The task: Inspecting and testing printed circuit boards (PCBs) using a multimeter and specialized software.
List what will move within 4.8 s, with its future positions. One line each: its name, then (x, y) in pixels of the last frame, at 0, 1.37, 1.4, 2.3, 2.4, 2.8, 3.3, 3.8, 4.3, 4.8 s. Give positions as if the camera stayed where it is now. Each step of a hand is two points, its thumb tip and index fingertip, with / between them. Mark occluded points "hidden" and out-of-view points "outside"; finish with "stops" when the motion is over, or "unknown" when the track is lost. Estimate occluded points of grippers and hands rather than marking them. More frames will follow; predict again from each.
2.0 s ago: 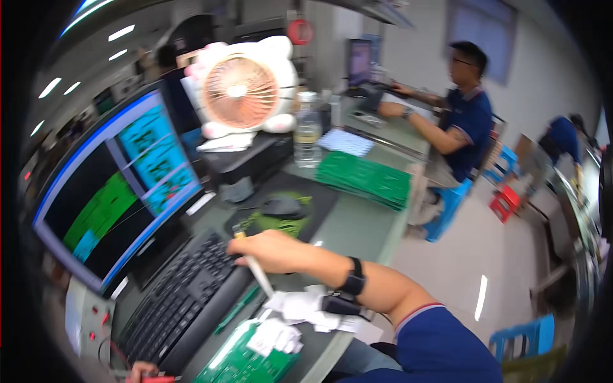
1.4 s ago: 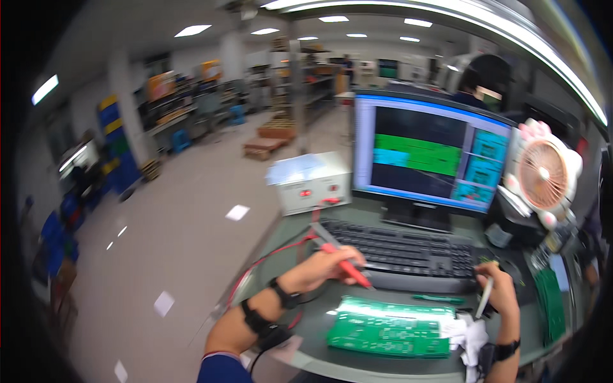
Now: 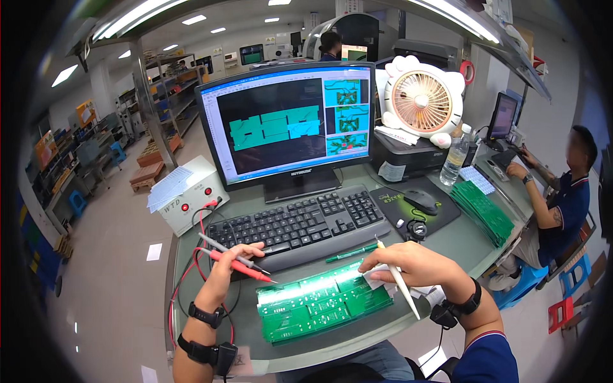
red test probe: (240, 267) (210, 248) (210, 248) (258, 286) (257, 290) (267, 295) (268, 295) (268, 297) (264, 300) (262, 295)
grey test probe: (233, 254) (207, 240) (207, 240) (250, 264) (250, 268) (267, 276) (267, 276) (269, 277) (265, 280) (308, 255)
white pen-shaped tool with yellow tip: (398, 280) (315, 309) (315, 309) (441, 196) (434, 202) (431, 206) (432, 205) (432, 205) (404, 245) (359, 257)
green circuit board panel: (324, 299) (318, 295) (318, 295) (325, 270) (324, 272) (330, 275) (330, 276) (332, 275) (327, 280) (320, 286)
left hand: (235, 247)/(260, 255) (194, 229)/(224, 234) (193, 228)/(224, 234) (261, 269)/(281, 291) (262, 274)/(278, 293) (278, 280)/(284, 301) (280, 284)/(285, 303) (283, 288)/(286, 304) (280, 291)/(281, 307) (275, 284)/(282, 297)
right hand: (374, 280)/(368, 268) (324, 333)/(284, 299) (323, 333)/(284, 298) (428, 181)/(422, 177) (423, 192)/(427, 186) (419, 212)/(419, 196) (421, 212)/(420, 196) (422, 212)/(421, 195) (357, 226)/(345, 224) (301, 246)/(312, 245)

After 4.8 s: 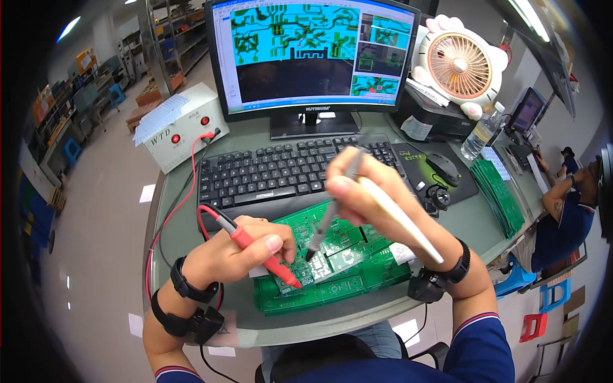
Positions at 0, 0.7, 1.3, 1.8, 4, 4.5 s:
red test probe: (261, 253) (251, 239) (250, 234) (252, 249) hidden hidden
grey test probe: (332, 206) (361, 249) (363, 249) hidden hidden hidden
white pen-shaped tool with yellow tip: (399, 218) (385, 255) (375, 256) hidden hidden hidden
left hand: (280, 240)/(285, 257) (262, 216)/(278, 254) (284, 251)/(277, 252) (281, 267)/(275, 253) unknown
right hand: (325, 192)/(337, 193) (347, 277)/(351, 260) (337, 271)/(345, 254) unknown

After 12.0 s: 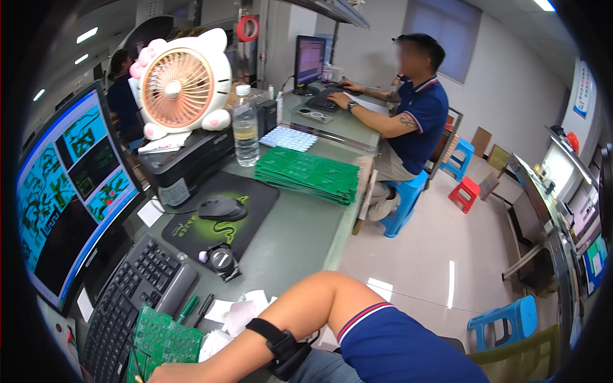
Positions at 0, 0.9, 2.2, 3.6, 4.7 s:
white pen-shaped tool with yellow tip: (140, 379) outside outside outside outside

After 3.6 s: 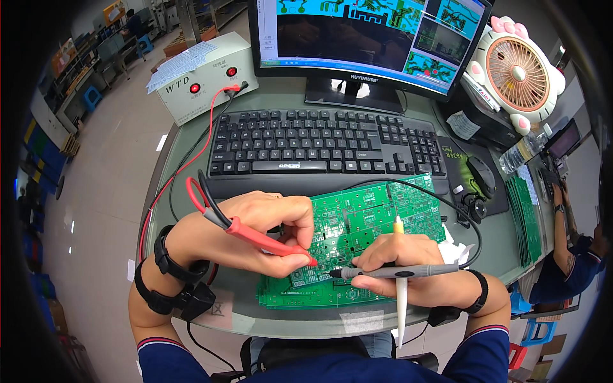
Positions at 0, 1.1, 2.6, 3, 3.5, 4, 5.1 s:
red test probe: (266, 242) (266, 241) (203, 161) (241, 192) (253, 238) (286, 285) (245, 235)
grey test probe: (395, 272) (395, 258) hidden (241, 172) (253, 192) (305, 247) (251, 183)
white pen-shaped tool with yellow tip: (401, 282) (410, 276) (439, 197) (487, 202) (440, 234) (450, 261) (457, 263)
green circuit board panel: (362, 230) (367, 229) (352, 140) (425, 123) (366, 261) (377, 257) (378, 259)
left hand: (301, 265)/(297, 248) (302, 264)/(304, 241) (213, 127)/(215, 162) (245, 145)/(263, 176) (265, 193)/(303, 252) (319, 298)/(333, 316) (257, 217)/(274, 274)
right hand: (354, 287)/(369, 271) (361, 277)/(374, 259) (407, 175)/(392, 152) (458, 163)/(380, 108) (417, 232)/(416, 198) (440, 253)/(437, 251) (439, 295)/(438, 244)

